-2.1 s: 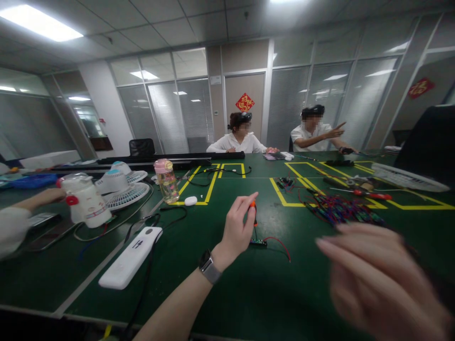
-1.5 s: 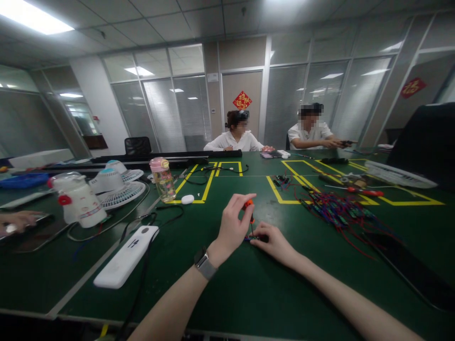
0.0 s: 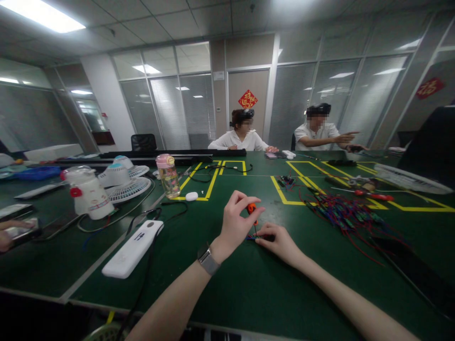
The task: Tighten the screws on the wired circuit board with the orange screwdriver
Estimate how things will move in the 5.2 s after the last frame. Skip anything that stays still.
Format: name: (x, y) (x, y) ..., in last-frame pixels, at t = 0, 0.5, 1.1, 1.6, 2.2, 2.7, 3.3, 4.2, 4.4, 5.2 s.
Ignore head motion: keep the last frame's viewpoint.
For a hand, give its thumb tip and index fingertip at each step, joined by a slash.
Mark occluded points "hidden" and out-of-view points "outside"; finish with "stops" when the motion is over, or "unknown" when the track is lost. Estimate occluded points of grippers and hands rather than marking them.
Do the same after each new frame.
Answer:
left hand: (262, 207)/(261, 199) (255, 202)/(262, 191) (260, 206)/(263, 196) (257, 205)/(264, 194) (261, 207)/(263, 196) (259, 205)/(263, 194) (258, 207)/(264, 193) (262, 207)/(264, 196) (253, 200)/(264, 191) (259, 202)/(262, 197)

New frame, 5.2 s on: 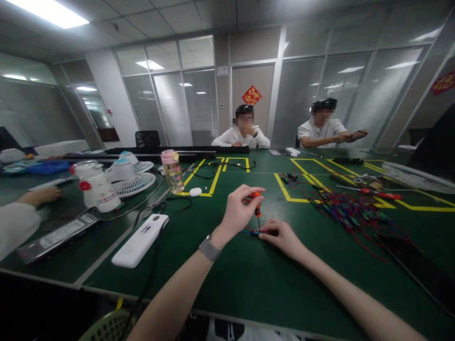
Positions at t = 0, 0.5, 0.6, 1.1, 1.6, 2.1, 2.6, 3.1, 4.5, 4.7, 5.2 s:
orange screwdriver: (257, 207) (259, 207) (259, 207) (264, 209) (265, 208) (258, 200) (250, 186) (249, 187) (255, 203) stops
small wired circuit board: (262, 233) (262, 233) (262, 233) (264, 233) (264, 233) (260, 223) (252, 213) (251, 213) (258, 230) stops
left hand: (263, 198)/(266, 193) (262, 196)/(268, 188) (265, 197)/(269, 191) (266, 196)/(276, 192) (271, 198)/(282, 193) (263, 190)/(269, 186) (251, 174)/(255, 171) (248, 173)/(254, 170) (255, 194)/(262, 182) (260, 200)/(262, 191) (252, 194)/(258, 183)
right hand: (259, 235)/(257, 234) (259, 235)/(257, 234) (259, 235)/(257, 235) (260, 236)/(261, 237) (260, 238)/(259, 234) (256, 227)/(255, 227) (251, 214)/(249, 213) (251, 214)/(250, 212) (255, 233)/(253, 231) stops

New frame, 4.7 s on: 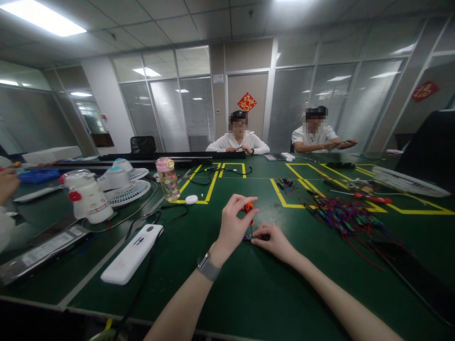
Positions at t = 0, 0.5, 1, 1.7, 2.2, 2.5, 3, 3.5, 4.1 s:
left hand: (256, 209)/(258, 199) (248, 203)/(254, 191) (248, 203)/(251, 195) (248, 203)/(254, 194) (246, 201)/(250, 192) (248, 204)/(251, 193) (247, 204)/(250, 188) (250, 206)/(255, 193) (251, 205)/(257, 196)

